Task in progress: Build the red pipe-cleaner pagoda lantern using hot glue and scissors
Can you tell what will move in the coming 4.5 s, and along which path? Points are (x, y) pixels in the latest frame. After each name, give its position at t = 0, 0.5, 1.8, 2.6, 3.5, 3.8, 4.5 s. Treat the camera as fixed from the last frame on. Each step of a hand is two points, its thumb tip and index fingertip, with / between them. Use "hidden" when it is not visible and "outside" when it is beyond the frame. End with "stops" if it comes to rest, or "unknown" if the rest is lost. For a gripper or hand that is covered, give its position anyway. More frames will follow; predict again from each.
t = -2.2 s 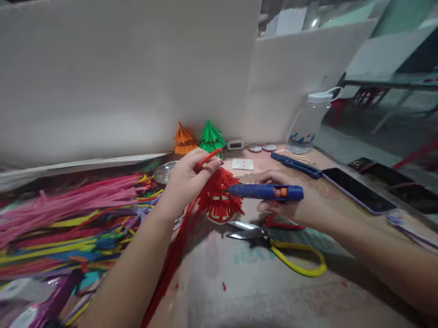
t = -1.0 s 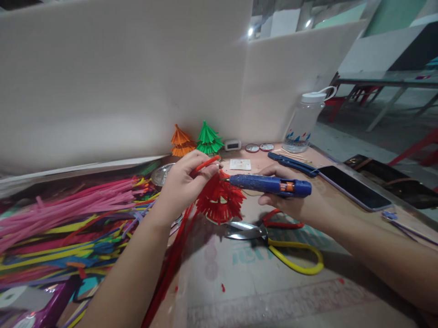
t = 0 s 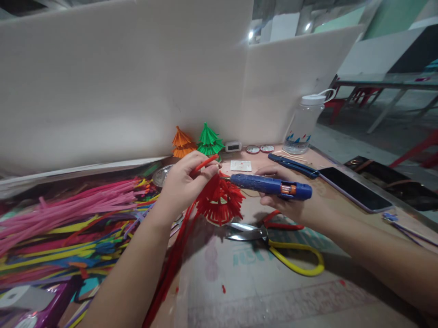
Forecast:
blue hot glue gun: (272, 186) (272, 185) (267, 190) (261, 196) (260, 199) stops
right hand: (252, 200)/(255, 179) (252, 197)/(255, 180) (248, 205)/(252, 186) (249, 210)/(247, 193) (248, 215)/(245, 197) (248, 216)/(245, 197) (248, 217)/(246, 201)

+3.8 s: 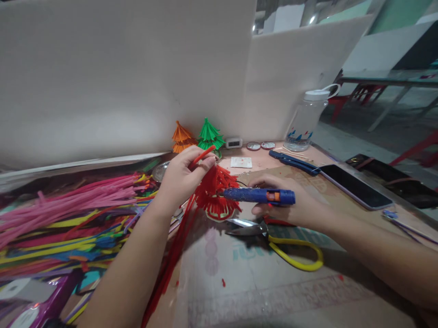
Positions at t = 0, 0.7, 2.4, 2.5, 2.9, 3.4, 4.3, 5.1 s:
blue hot glue gun: (260, 196) (260, 198) (258, 153) stops
red pipe cleaner: (201, 158) (201, 157) (213, 156) (212, 157) (240, 202) (240, 192) (248, 210) (248, 198)
left hand: (213, 158)/(215, 163) (212, 158)/(214, 163) (218, 162)/(216, 169) (217, 164)/(211, 167) (227, 172)/(224, 177) (224, 169)/(217, 173) (206, 153)/(208, 151) (206, 154)/(207, 157)
right hand: (249, 212)/(246, 193) (249, 213)/(247, 197) (260, 153)/(260, 152) (267, 147)/(269, 148) (242, 175)/(234, 179) (223, 180)/(235, 203) (228, 181)/(237, 195) (232, 175)/(241, 186)

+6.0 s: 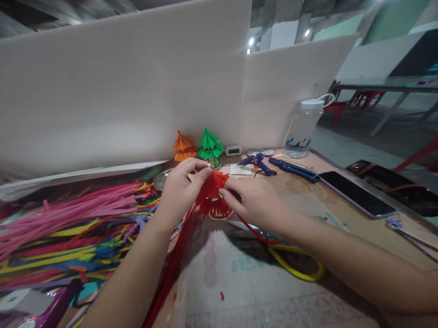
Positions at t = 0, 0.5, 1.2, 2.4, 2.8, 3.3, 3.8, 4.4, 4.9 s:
red and yellow handled scissors: (272, 244) (272, 244) (272, 244) (272, 244) (272, 244) (272, 244) (271, 240) (280, 241) (296, 210)
red pipe-cleaner pagoda lantern: (217, 194) (218, 195) (217, 195) (217, 194) (218, 193) (218, 192) (219, 192) (221, 191) (226, 193)
red pipe cleaner: (240, 217) (241, 218) (243, 219) (230, 225) (229, 224) (228, 219) (232, 223) (231, 230) (230, 231)
left hand: (209, 169)/(210, 172) (212, 170)/(213, 173) (210, 171)/(212, 174) (215, 176)/(214, 170) (215, 175)/(214, 170) (215, 174)/(213, 166) (214, 186)/(203, 162) (222, 200)/(208, 165) (224, 204)/(216, 167)
right hand: (223, 190)/(228, 197) (222, 189)/(228, 197) (222, 188)/(227, 196) (220, 203)/(228, 212) (219, 202)/(227, 212) (224, 201)/(233, 211) (284, 243)/(268, 227) (294, 244)/(276, 236) (280, 223)/(272, 210)

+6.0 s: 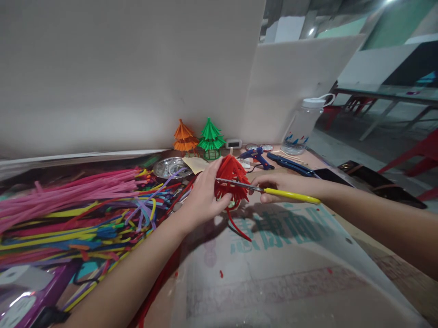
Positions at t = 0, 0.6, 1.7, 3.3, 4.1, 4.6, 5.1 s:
red and yellow handled scissors: (267, 190) (270, 192) (276, 186) stops
red pipe cleaner: (231, 221) (233, 222) (234, 230) (250, 183) (253, 188) (251, 189) (248, 203)
left hand: (228, 194)/(225, 156) (231, 194)/(222, 155) (215, 230)/(217, 234) (211, 185)/(213, 180) (212, 184)/(214, 181) (211, 180)/(217, 178) (220, 186)/(222, 191)
right hand: (258, 202)/(248, 195) (259, 204)/(252, 199) (278, 191)/(274, 181) (257, 297)/(239, 296) unknown

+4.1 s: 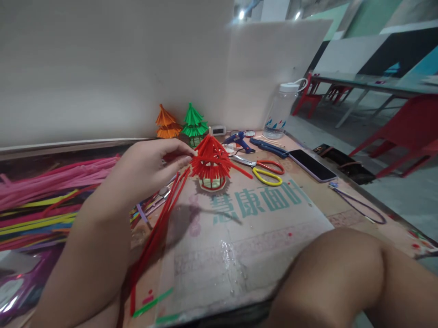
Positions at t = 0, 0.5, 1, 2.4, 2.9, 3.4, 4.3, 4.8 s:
blue hot glue gun: (238, 140) (238, 140) (238, 140) (238, 140) (238, 140) (239, 139) (251, 116) (262, 122)
red pipe cleaner: (231, 166) (230, 163) (226, 175) (226, 189) (228, 173) (194, 128) stops
left hand: (189, 158)/(193, 157) (188, 156)/(195, 155) (196, 161)/(200, 166) (210, 153)/(209, 163) (225, 149)/(221, 158) (203, 128)/(202, 130) (202, 126)/(201, 136) (204, 130)/(205, 135)

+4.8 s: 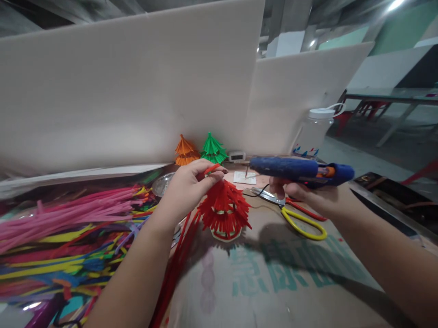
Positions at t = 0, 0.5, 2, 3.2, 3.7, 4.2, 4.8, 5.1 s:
blue hot glue gun: (301, 170) (276, 181) (277, 185) (274, 191) (271, 196) (271, 202) stops
right hand: (275, 189)/(273, 189) (260, 198)/(264, 182) (259, 202)/(265, 186) (259, 210)/(266, 196) (261, 216)/(257, 198) (263, 224)/(261, 208) (265, 222)/(259, 202) (262, 225)/(260, 206)

